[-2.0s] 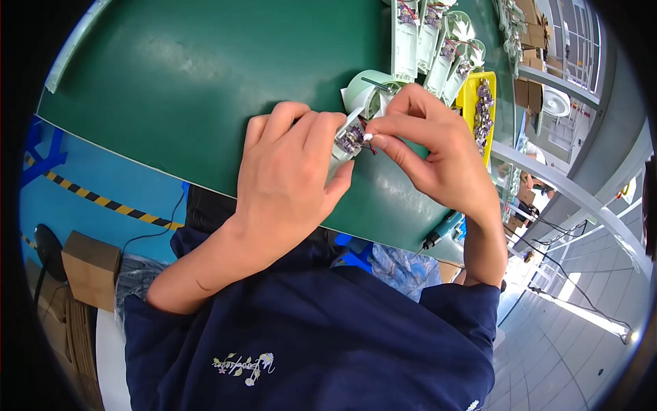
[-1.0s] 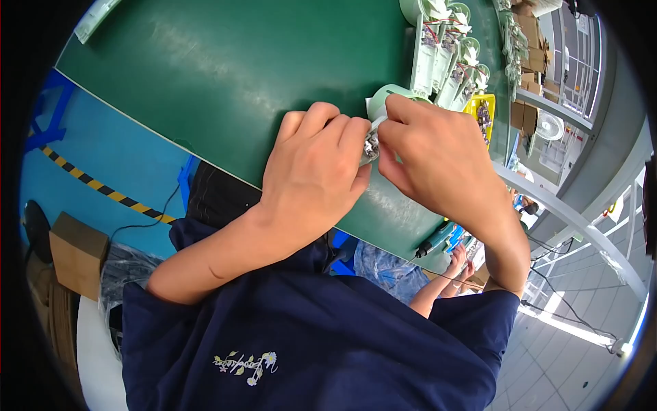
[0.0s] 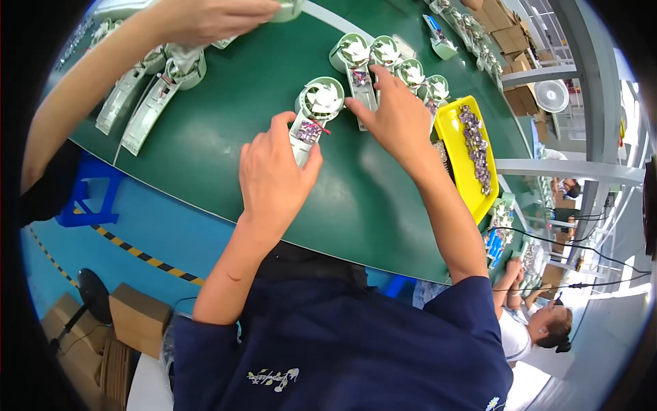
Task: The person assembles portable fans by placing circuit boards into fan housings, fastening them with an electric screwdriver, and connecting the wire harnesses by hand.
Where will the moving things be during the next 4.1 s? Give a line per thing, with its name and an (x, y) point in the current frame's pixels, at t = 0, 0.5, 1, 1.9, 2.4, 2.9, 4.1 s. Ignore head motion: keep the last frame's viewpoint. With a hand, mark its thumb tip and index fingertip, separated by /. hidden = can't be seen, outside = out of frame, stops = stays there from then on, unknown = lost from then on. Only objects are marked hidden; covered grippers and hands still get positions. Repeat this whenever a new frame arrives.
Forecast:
mint green fan housing with circuit board: (359, 80) (364, 178) (365, 183) (360, 183) (358, 182) stops
left hand: (312, 151)/(292, 121) (351, 214)/(351, 178) (352, 200)/(357, 168) (349, 197)/(356, 169) (350, 197)/(359, 167) (351, 199)/(360, 166) (356, 195)/(353, 174)
right hand: (353, 100)/(377, 71) (359, 215)/(384, 183) (371, 181)/(368, 171) (382, 190)/(384, 184) (382, 191)/(383, 185) (381, 190)/(383, 184) (391, 191)/(381, 180)

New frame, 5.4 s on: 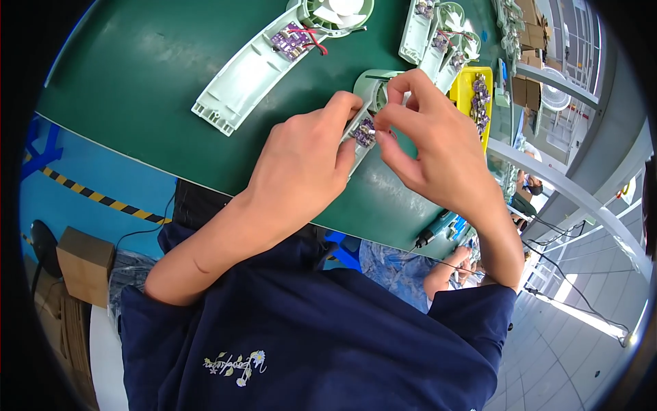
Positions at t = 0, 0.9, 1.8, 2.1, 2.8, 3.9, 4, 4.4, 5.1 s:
mint green fan housing with circuit board: (364, 132) (363, 128) (329, 105) stops
mint green fan housing with circuit board: (422, 14) (422, 14) (401, 97) (384, 180) (383, 166) (390, 159) stops
left hand: (350, 141)/(353, 114) (349, 141)/(351, 116) (353, 190)/(366, 145) (356, 205)/(366, 149) (356, 174)/(381, 146) (375, 184)/(381, 171) (371, 181)/(381, 163) (357, 179)/(380, 147) (365, 179)/(389, 141)
right hand: (387, 134)/(388, 127) (376, 134)/(386, 127) (404, 105)/(403, 91) (379, 177)/(377, 157) (386, 172)/(386, 160) (379, 184)/(385, 175) (381, 184)/(386, 174) (390, 174)/(396, 169) (390, 184)/(399, 171)

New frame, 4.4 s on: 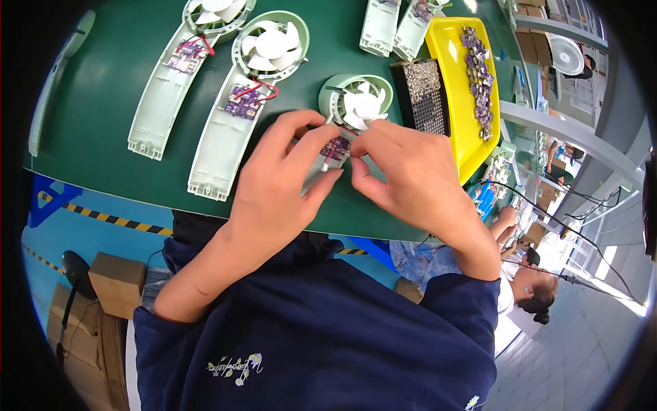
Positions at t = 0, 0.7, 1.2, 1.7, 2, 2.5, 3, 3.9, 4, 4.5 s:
left hand: (325, 171)/(336, 131) (332, 170)/(341, 121) (337, 167)/(337, 111) (338, 163)/(337, 112) (341, 164)/(341, 115) (342, 166)/(344, 120) (341, 169)/(340, 126) (340, 165)/(339, 121) stops
right hand: (362, 159)/(366, 152) (368, 170)/(372, 154) (376, 160)/(374, 148) (375, 148)/(377, 143) (380, 146)/(380, 138) (374, 156)/(373, 147) (371, 164)/(350, 145) (373, 148)/(366, 135) (374, 145)/(367, 132) (371, 141)/(371, 130)

